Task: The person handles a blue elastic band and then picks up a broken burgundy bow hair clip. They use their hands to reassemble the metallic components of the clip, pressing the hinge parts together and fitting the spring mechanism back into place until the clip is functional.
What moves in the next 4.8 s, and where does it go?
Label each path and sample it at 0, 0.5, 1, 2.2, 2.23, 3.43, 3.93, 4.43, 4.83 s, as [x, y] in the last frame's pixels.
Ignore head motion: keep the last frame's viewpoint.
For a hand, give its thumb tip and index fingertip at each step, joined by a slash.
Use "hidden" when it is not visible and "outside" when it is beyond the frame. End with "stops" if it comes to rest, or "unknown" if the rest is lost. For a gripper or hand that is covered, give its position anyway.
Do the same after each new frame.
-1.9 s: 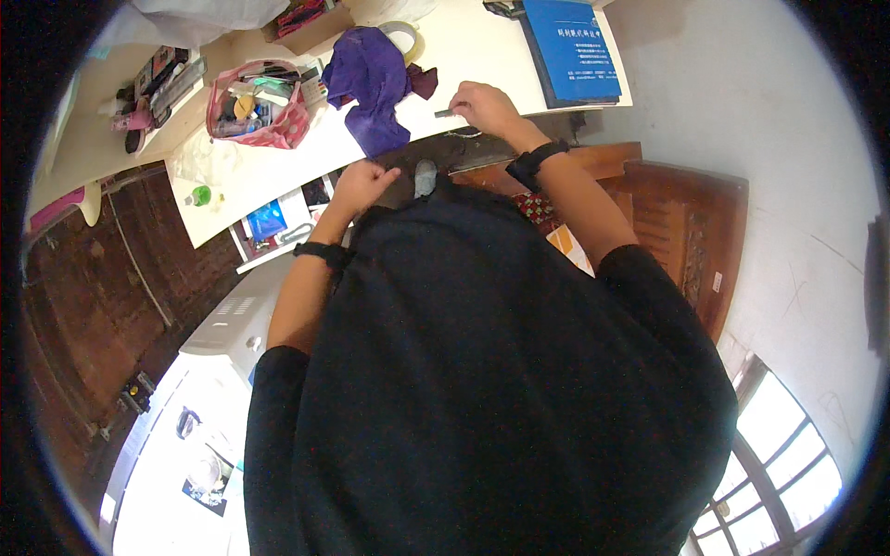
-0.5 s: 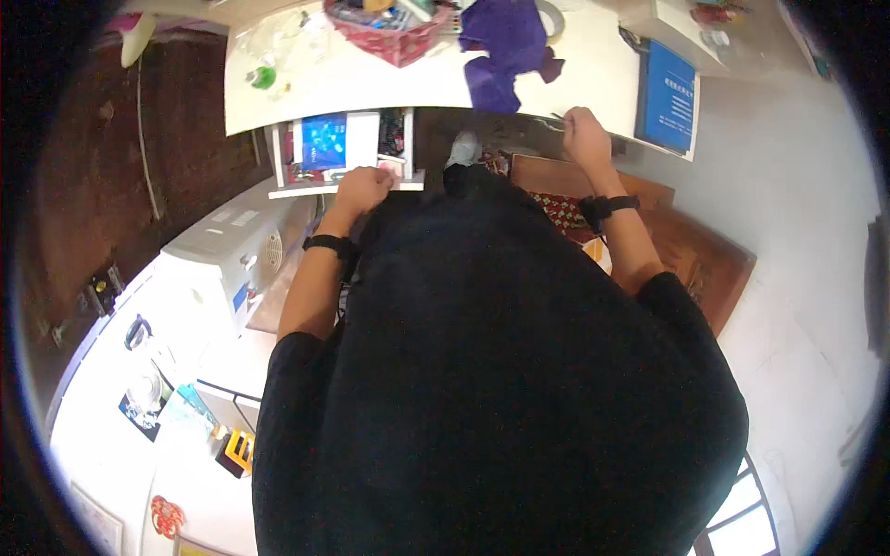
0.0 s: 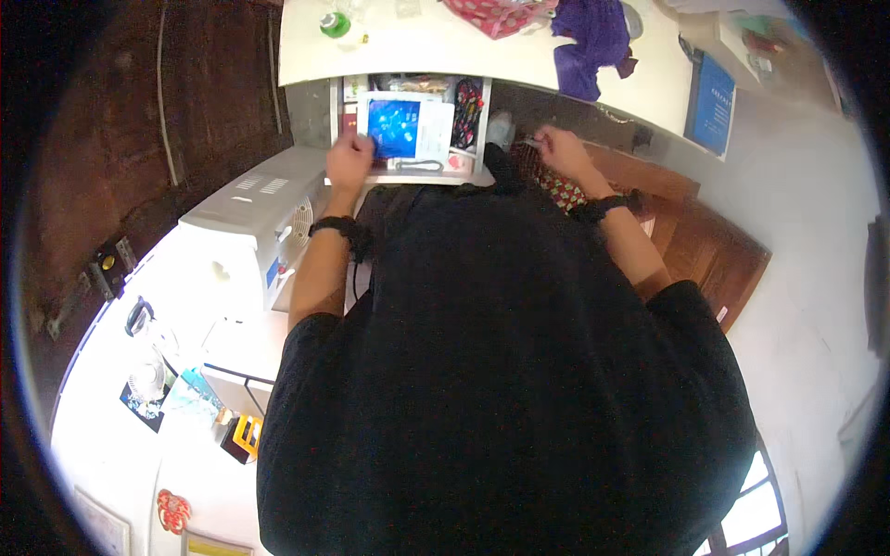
burgundy bow hair clip: [627, 65] [627, 65] [627, 65] [627, 65] [627, 65] [627, 65] [627, 65] [583, 38] [586, 59]
purple cloth: [590, 42] [590, 42] [590, 42] [590, 42] [590, 42] [592, 23] [744, 61] [696, 73] [696, 73]
small dark metal clip: [531, 140] [416, 157] hidden hidden hidden hidden hidden hidden hidden
left hand: [369, 140]/[362, 147] [333, 148]/[326, 147] [355, 133]/[348, 136] [348, 146]/[344, 136] [346, 149]/[341, 140] [383, 97]/[374, 68] [475, 15]/outside [507, 87]/[496, 52] [563, 77]/[544, 31]
right hand: [541, 143]/[541, 137] [424, 157]/[424, 155] [462, 157]/[473, 161] outside/[519, 2] outside/[509, 4] [583, 39]/[588, 18] [751, 74]/[760, 68] [598, 57]/[608, 48] [598, 60]/[588, 60]

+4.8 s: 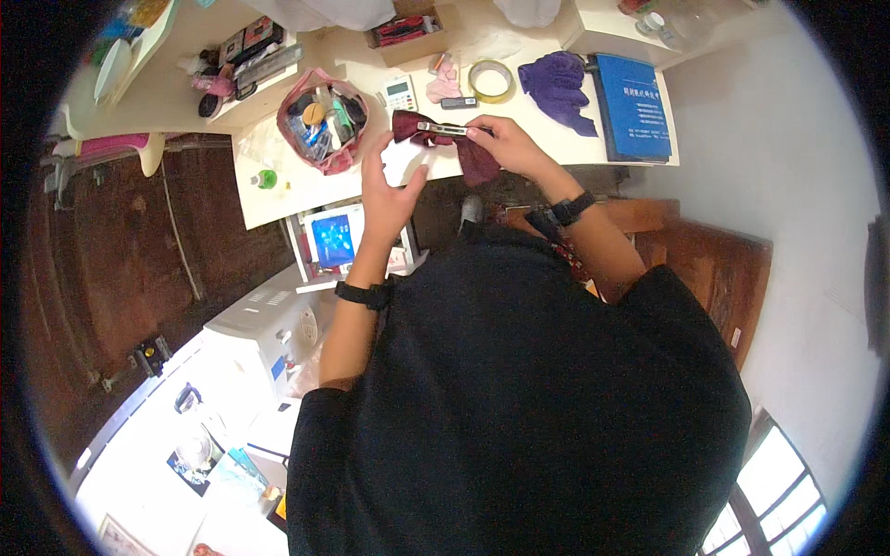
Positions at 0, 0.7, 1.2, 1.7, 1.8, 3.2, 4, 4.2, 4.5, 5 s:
burgundy bow hair clip: [445, 139] [400, 228] [330, 297] [303, 328] [311, 330] [352, 243] [343, 184] [347, 165] [345, 158] [349, 177]
left hand: [423, 169]/[390, 136] [383, 204]/[370, 184] [343, 237]/[326, 227] [338, 260]/[313, 261] [340, 264]/[316, 266] [376, 203]/[339, 189] [411, 176]/[401, 156] [404, 172]/[399, 154] [405, 178]/[398, 164] [415, 203]/[404, 178]
right hand: [467, 131]/[465, 133] [454, 160]/[456, 178] [434, 199]/[423, 176] [433, 210]/[438, 190] [436, 218]/[441, 201] [451, 167]/[452, 152] [433, 182]/[426, 158] [433, 181]/[426, 154] [430, 183]/[427, 149] [434, 200]/[419, 179]

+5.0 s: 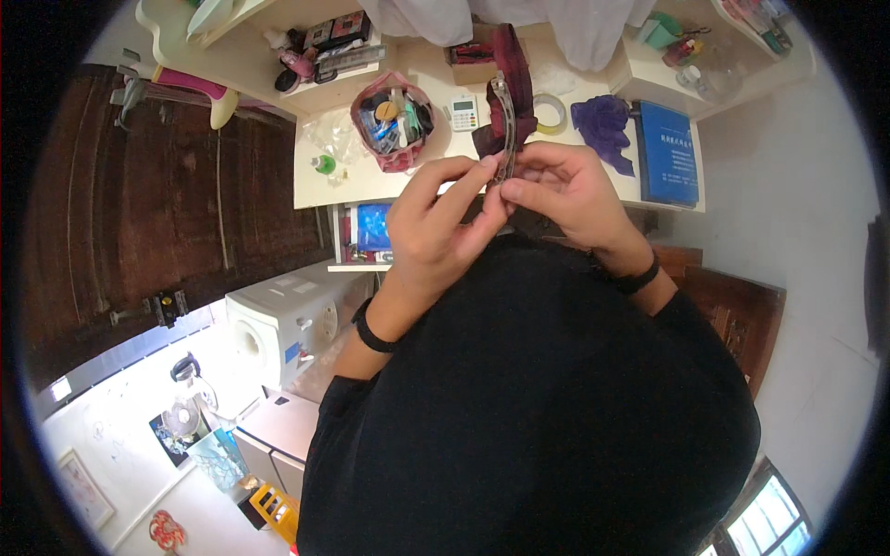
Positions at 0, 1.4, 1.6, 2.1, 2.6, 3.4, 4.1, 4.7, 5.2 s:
burgundy bow hair clip: [509, 106] [471, 139] [468, 139] [463, 153] [474, 189] [481, 244] [473, 244] [472, 243] [464, 230]
left hand: [489, 187]/[489, 160] [458, 153]/[428, 112] [460, 156]/[426, 112] [460, 170]/[431, 140] [457, 204]/[432, 178] [467, 245]/[441, 225] [462, 258]/[426, 254] [459, 251]/[424, 250] [448, 241]/[425, 221]
right hand: [507, 186]/[494, 170] [518, 202]/[483, 190] [516, 199]/[484, 194] [542, 161]/[507, 186] [550, 169]/[524, 212] [513, 244]/[539, 232] [492, 261]/[518, 239] [483, 256]/[516, 241] [476, 250]/[504, 225]

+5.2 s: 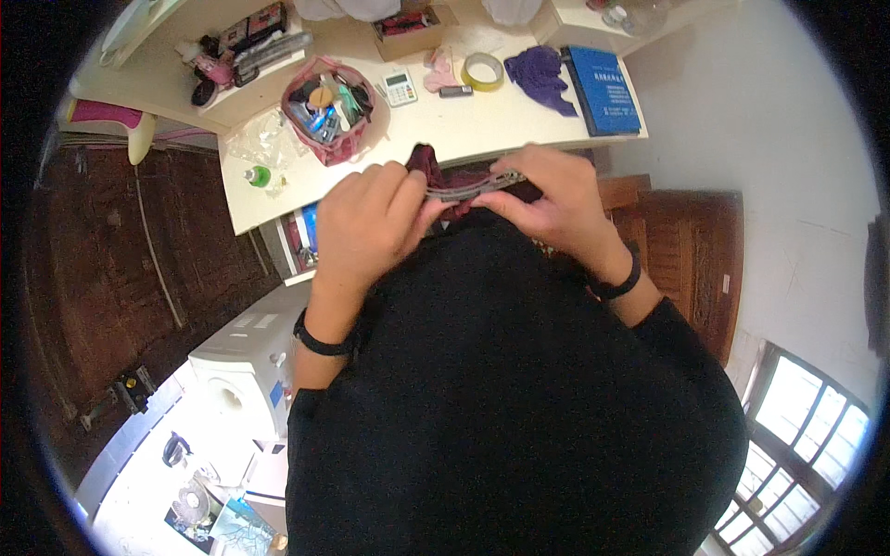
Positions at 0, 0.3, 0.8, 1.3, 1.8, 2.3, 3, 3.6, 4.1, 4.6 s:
burgundy bow hair clip: [459, 186] [461, 186] [463, 187] [481, 177] [469, 177] [462, 167] [470, 178] [493, 182] [493, 184] [508, 202]
left hand: [442, 203]/[413, 187] [430, 201]/[408, 175] [431, 198]/[405, 182] [453, 201]/[446, 156] [447, 207]/[457, 177] [438, 203]/[448, 177] [470, 193]/[456, 149] [472, 195]/[466, 171] [465, 199]/[463, 169] [483, 215]/[483, 191]
right hand: [478, 204]/[501, 171] [489, 209]/[502, 166] [509, 209]/[521, 175] [504, 192]/[511, 166] [482, 210]/[480, 188] [473, 209]/[469, 185] [480, 189]/[475, 155] [492, 191]/[497, 159] [496, 198]/[504, 162] [495, 215]/[504, 183]

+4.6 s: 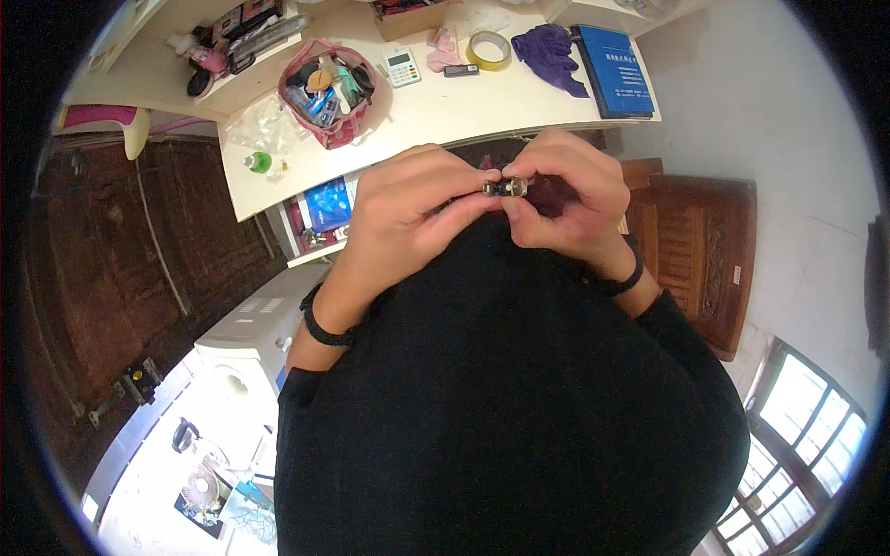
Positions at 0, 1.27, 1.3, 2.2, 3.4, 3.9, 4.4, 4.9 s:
burgundy bow hair clip: [515, 189] [536, 186] [535, 187] [504, 166] [514, 135] [480, 162] [486, 138] [512, 138]
left hand: [488, 202]/[489, 177] [509, 191]/[510, 160] [508, 190]/[508, 160] [481, 139]/[482, 109] [425, 158]/[419, 141] [447, 138]/[439, 114] [484, 157]/[476, 105] [489, 155]/[507, 130]
right hand: [500, 203]/[511, 169] [536, 186]/[550, 160] [537, 186]/[550, 159] [544, 117]/[531, 110] [586, 90]/[569, 77] [510, 121]/[493, 112] [516, 118]/[502, 106] [515, 135]/[512, 113]

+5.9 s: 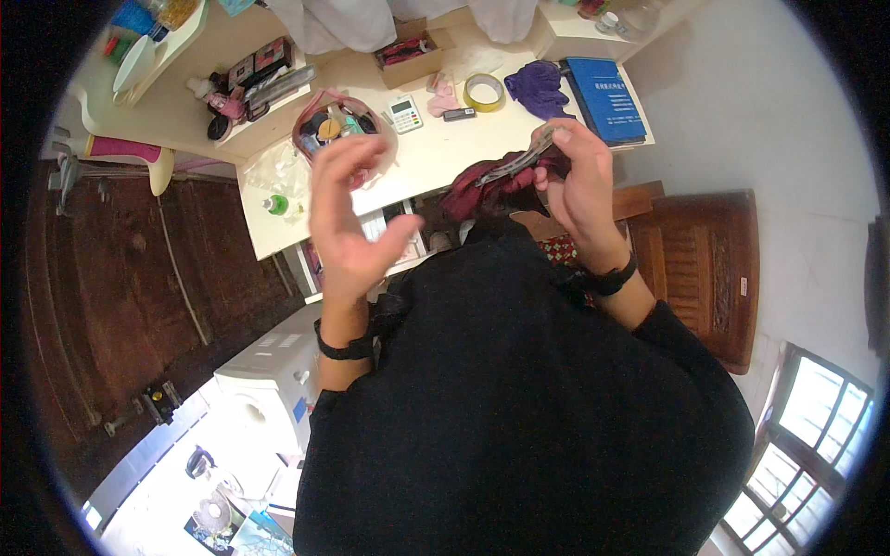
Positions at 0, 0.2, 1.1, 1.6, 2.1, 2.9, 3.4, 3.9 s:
burgundy bow hair clip: [506, 175] [508, 163] [499, 149] [479, 178] [481, 192] [489, 172] [495, 183] [468, 164]
left hand: [418, 212]/[377, 144] [250, 246]/[219, 173] [329, 187]/[332, 179] [398, 181]/[401, 168] [460, 200]/[457, 181] [437, 189]/[448, 149] [265, 210]/[248, 198] [449, 191]/[415, 144]
right hand: [554, 130]/[541, 128] [558, 125]/[548, 123] [538, 135]/[539, 125] [502, 187]/[506, 163] [479, 205]/[489, 178] [496, 180]/[507, 154] [507, 185]/[520, 169] [489, 174]/[502, 151]

